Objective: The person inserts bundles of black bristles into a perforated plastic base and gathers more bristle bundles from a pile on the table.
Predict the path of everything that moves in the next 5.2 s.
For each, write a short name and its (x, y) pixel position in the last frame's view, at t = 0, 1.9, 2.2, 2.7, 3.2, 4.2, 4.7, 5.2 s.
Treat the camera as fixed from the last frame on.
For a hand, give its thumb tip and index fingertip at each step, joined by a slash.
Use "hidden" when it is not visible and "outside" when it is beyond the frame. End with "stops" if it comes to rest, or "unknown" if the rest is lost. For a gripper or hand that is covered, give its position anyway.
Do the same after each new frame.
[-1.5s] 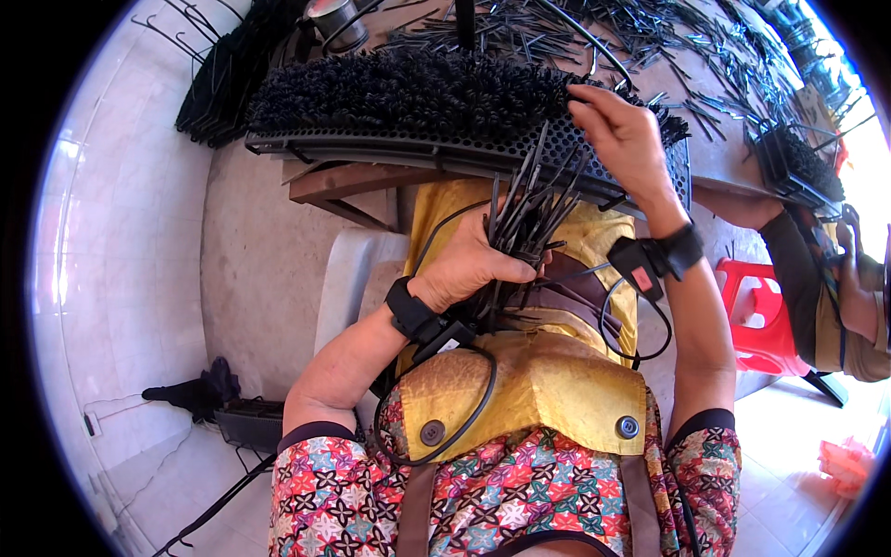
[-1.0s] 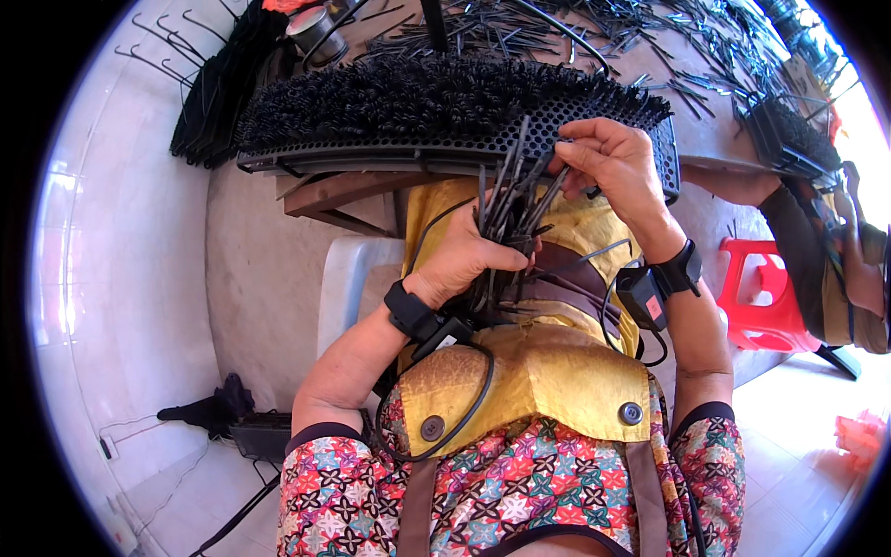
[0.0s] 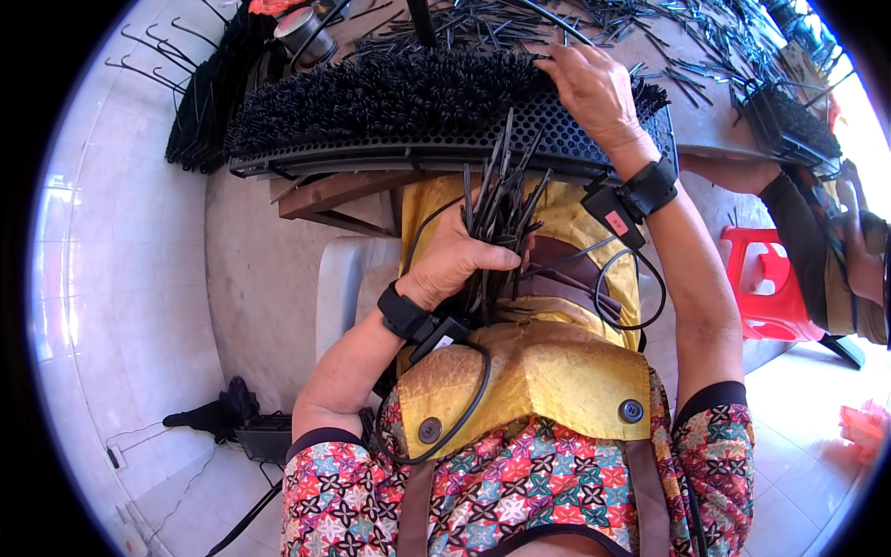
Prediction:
right hand: (539, 64)/(556, 63) (618, 78)/(627, 60) (594, 61)/(601, 44) (571, 72)/(564, 66) (562, 156)/(566, 124) (565, 62)/(568, 48) (539, 103)/(547, 77) (560, 133)/(558, 132)

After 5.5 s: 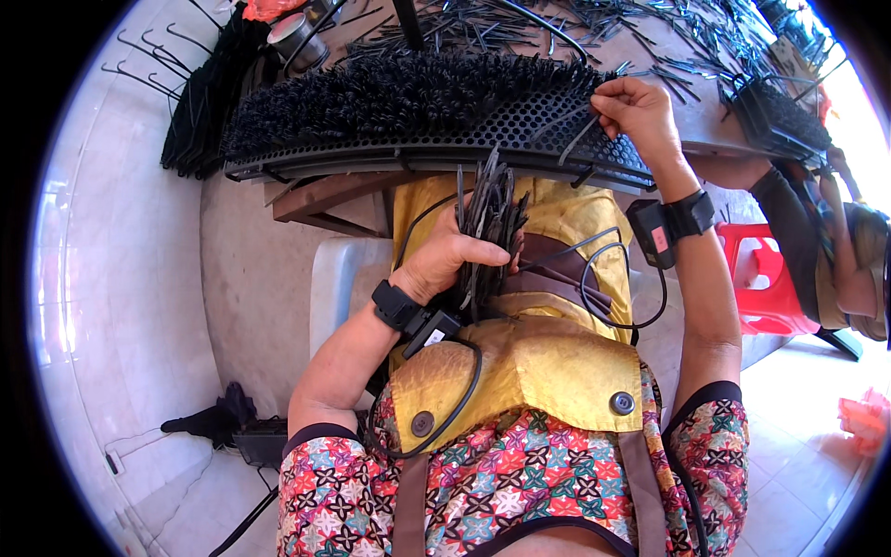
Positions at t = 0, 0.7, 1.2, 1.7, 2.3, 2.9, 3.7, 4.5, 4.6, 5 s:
bundle of black plastic bristles: (487, 228) (484, 228) (484, 233) (461, 213) (486, 228) stops
single black plastic bristle: hidden hidden hidden hidden hidden hidden (534, 172) (563, 83) hidden hidden
left hand: (505, 257)/(513, 203) (499, 261)/(512, 202) (503, 265)/(510, 206) (484, 235)/(489, 194) (508, 257)/(509, 203) (506, 259)/(509, 208) (504, 261)/(508, 207) (504, 255)/(506, 204) (505, 255)/(507, 205) (504, 260)/(513, 213)
right hand: (593, 96)/(592, 94) (602, 124)/(605, 101) (569, 67)/(576, 52) (551, 109)/(546, 91) (568, 73)/(567, 43) (525, 99)/(519, 82) (557, 123)/(551, 124) (583, 65)/(586, 61) (565, 63)/(568, 58) (537, 161)/(516, 143)

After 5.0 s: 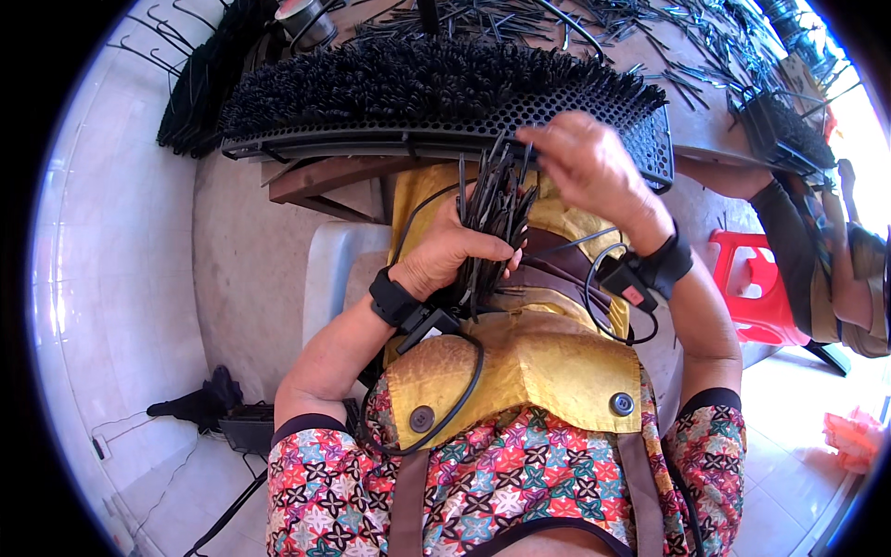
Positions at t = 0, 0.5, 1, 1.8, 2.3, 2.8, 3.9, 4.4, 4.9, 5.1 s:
single black plastic bristle: (526, 160) (576, 96) hidden hidden hidden hidden hidden hidden hidden hidden
single black plastic bristle: hidden hidden hidden hidden (512, 184) (550, 141) hidden hidden hidden hidden
single black plastic bristle: hidden hidden hidden hidden hidden hidden hidden hidden (551, 162) (579, 103)
right hand: (549, 156)/(529, 137) (562, 105)/(571, 80) (553, 69)/(560, 48) (525, 94)/(525, 64) (529, 171)/(532, 163) (594, 117)/(597, 112) (551, 71)/(548, 67) (536, 154)/(533, 144) (587, 126)/(591, 124) (621, 78)/(626, 75)

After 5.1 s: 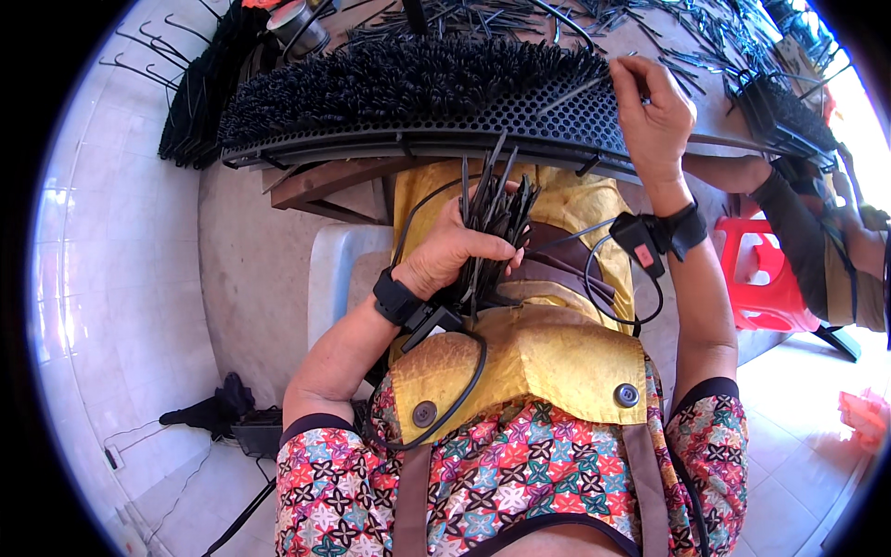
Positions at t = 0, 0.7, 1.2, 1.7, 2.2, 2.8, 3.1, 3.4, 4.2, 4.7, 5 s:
single black plastic bristle: hidden hidden hidden (568, 138) (548, 35) hidden hidden hidden hidden hidden hidden
right hand: (613, 67)/(618, 64) (538, 75)/(539, 68) (525, 182)/(528, 175) (598, 94)/(598, 85) (548, 69)/(543, 55) (523, 64)/(517, 56) (522, 62)/(537, 58) (524, 60)/(535, 59) (521, 57)/(535, 57) (523, 48)/(526, 39) (525, 64)/(531, 56)

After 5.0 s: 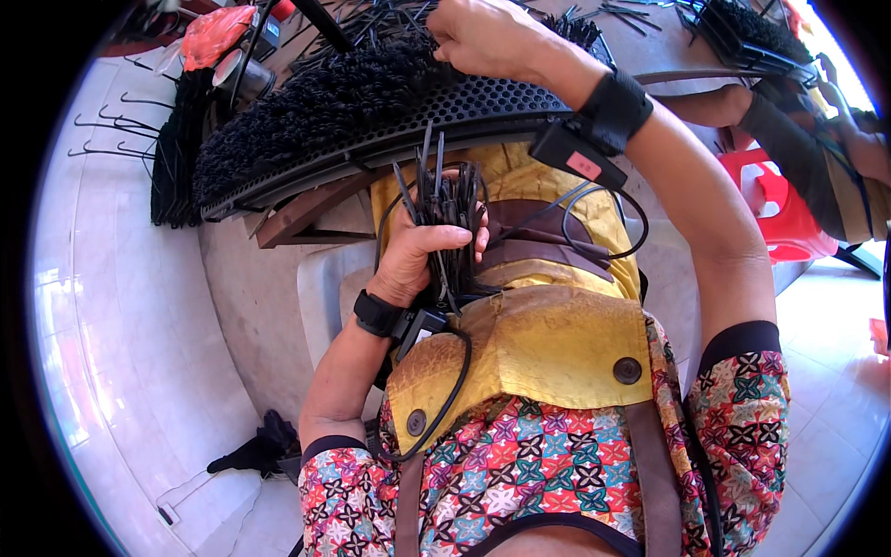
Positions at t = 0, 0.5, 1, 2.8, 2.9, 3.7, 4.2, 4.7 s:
single black plastic bristle: hidden hidden (431, 150) (435, 148) (435, 147) (490, 85) (490, 74) (490, 74)
single black plastic bristle: hidden hidden (444, 159) (447, 157) (447, 156) (512, 103) (534, 73) (527, 76)
left hand: (466, 236)/(462, 174) (468, 236)/(468, 177) (467, 234)/(466, 176) (470, 237)/(468, 177) (471, 238)/(469, 177) (475, 240)/(476, 181) stops
right hand: (448, 48)/(453, 39) (446, 45)/(463, 43) (454, 2)/(467, 9) (438, 57)/(437, 51) (437, 62)/(439, 55) (515, 56)/(520, 57) (536, 146)/(515, 117) (558, 144)/(542, 121)

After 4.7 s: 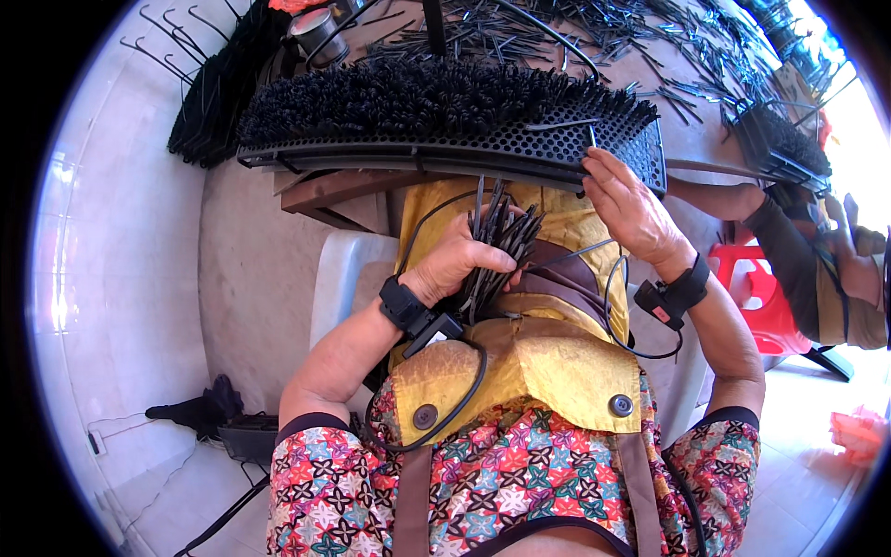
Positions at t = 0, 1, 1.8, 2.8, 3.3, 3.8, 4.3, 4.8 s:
bundle of black plastic bristles: (494, 244) (486, 227) stops
left hand: (510, 263)/(521, 216) (506, 235)/(510, 220) (504, 235)/(508, 217) stops
right hand: (598, 202)/(592, 178) (505, 106)/(520, 102) (559, 161)/(549, 144) (528, 109)/(529, 105) (521, 213)/(524, 203) (591, 116)/(595, 106) (527, 105)/(526, 98) (515, 114)/(510, 103)

